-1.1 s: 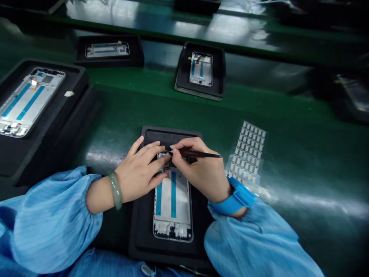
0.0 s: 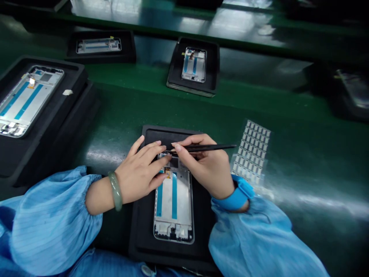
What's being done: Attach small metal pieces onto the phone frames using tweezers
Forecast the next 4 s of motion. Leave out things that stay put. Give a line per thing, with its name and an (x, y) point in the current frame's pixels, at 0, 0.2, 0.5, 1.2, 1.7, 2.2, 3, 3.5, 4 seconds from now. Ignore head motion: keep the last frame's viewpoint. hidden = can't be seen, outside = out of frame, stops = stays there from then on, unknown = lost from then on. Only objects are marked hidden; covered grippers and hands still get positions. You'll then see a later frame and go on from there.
black tweezers: (202, 148) (202, 148) (201, 149) (202, 149) (202, 148) (194, 149) (202, 146) (200, 147) (198, 148)

